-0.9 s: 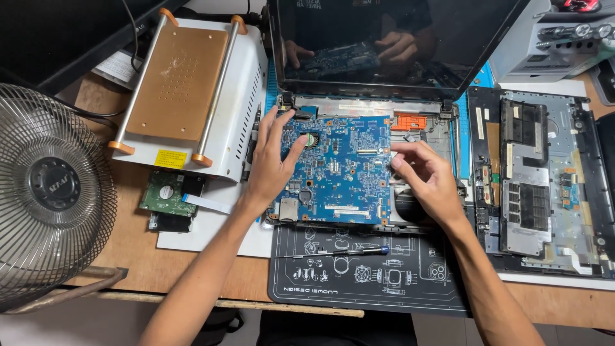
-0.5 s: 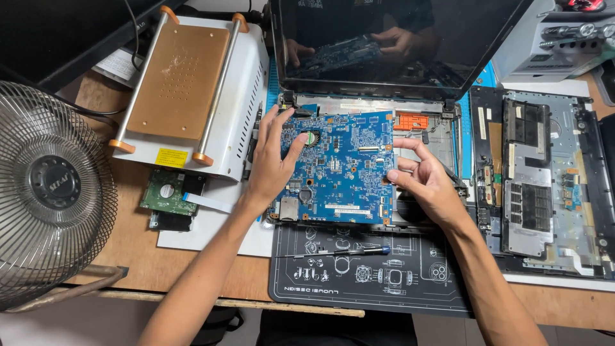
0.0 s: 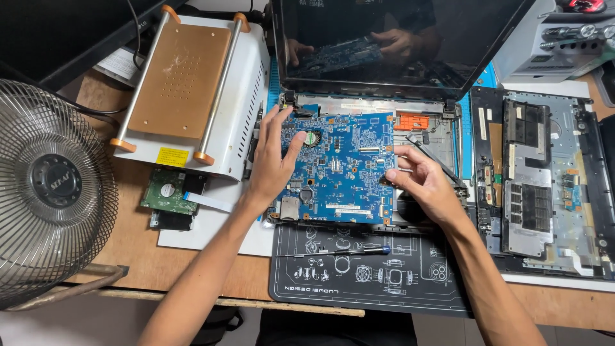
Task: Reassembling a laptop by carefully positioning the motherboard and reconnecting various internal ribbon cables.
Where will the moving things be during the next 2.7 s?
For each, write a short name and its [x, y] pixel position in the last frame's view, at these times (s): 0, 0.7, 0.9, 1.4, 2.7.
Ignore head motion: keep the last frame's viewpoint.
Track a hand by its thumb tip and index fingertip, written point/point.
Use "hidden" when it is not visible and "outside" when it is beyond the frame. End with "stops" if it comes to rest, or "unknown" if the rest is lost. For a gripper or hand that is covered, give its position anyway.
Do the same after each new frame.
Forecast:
blue laptop motherboard: [338, 167] [339, 168] [341, 173] [354, 184] [370, 170]
left hand: [303, 131]/[293, 108] [292, 127]/[286, 103] [270, 118]/[277, 100] [252, 121]/[277, 103] [277, 163]/[290, 120]
right hand: [394, 174]/[387, 152] [396, 169]/[389, 154] [405, 167]/[399, 155] [421, 163]/[409, 152] [432, 160]/[418, 141]

